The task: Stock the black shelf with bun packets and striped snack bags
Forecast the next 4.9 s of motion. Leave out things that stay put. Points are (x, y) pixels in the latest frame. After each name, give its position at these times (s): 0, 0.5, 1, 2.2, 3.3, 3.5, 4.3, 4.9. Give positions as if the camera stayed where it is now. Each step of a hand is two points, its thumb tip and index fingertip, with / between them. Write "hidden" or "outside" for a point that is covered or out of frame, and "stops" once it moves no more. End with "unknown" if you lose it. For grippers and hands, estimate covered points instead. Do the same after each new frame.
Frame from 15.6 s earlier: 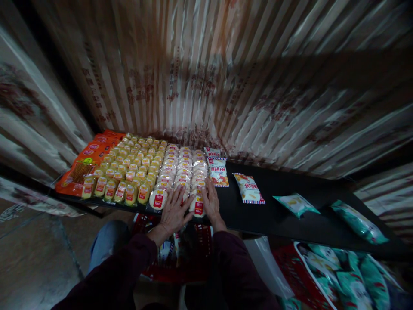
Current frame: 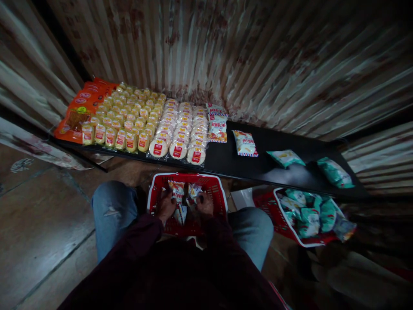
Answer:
striped white snack bag: (176, 191) (181, 191) (182, 197) (186, 200) (190, 196) (193, 196) (194, 197) (189, 197)
striped white snack bag: (195, 192) (199, 192) hidden (220, 205) stops
left hand: (176, 201)/(177, 194) (172, 198)/(176, 194) (176, 195)/(183, 191) (181, 189)/(179, 188) (180, 199)/(181, 193) (184, 201)/(184, 193) (187, 203)/(186, 193) (194, 206)/(191, 198)
right hand: (199, 199)/(198, 196) (199, 197)/(201, 191) (189, 194)/(191, 184) (192, 193)/(189, 196) unknown

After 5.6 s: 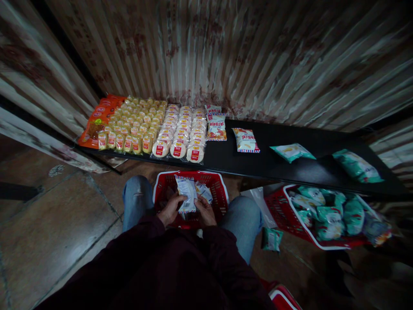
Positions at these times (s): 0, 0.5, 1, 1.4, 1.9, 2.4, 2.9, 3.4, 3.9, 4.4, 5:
striped white snack bag: (187, 194) (185, 196) (189, 193) (189, 193) (187, 193) (192, 192) (194, 191) (196, 191) (205, 187) (215, 170) (225, 153)
left hand: (187, 199)/(188, 192) (178, 178)/(180, 186) (186, 193)/(181, 187) (185, 192)/(181, 188) (188, 194)/(186, 190) (187, 194)/(188, 189) (188, 196)/(187, 189) (194, 194)/(191, 191) (202, 191)/(198, 184) (208, 174)/(206, 171) (215, 161)/(213, 154)
right hand: (195, 200)/(195, 195) (194, 202)/(194, 194) (197, 200)/(199, 192) (197, 200)/(199, 192) (198, 201)/(198, 192) (191, 202)/(194, 192) (196, 200)/(200, 191) (199, 199)/(197, 194) (209, 194)/(207, 188) (221, 177)/(221, 170) (230, 158)/(231, 154)

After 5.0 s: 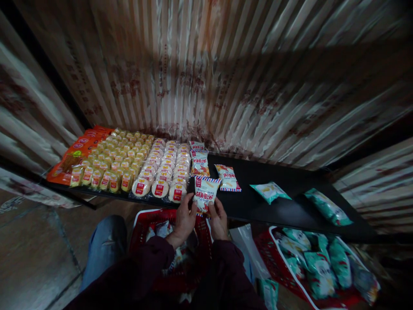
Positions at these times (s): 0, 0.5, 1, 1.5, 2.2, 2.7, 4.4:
striped white snack bag: (205, 194) (205, 182) (204, 175) (202, 171) (201, 169) (201, 169) (201, 173)
left hand: (195, 203)/(194, 194) (201, 200)/(199, 187) (202, 192)/(198, 181) (204, 189)/(200, 178) (204, 191)/(200, 179) (204, 190)/(200, 179) (200, 202)/(202, 188)
right hand: (210, 201)/(212, 194) (210, 189)/(212, 183) (208, 181)/(210, 176) (207, 178)/(209, 173) (207, 175)/(207, 170) (207, 174)/(208, 170) (205, 187)/(207, 179)

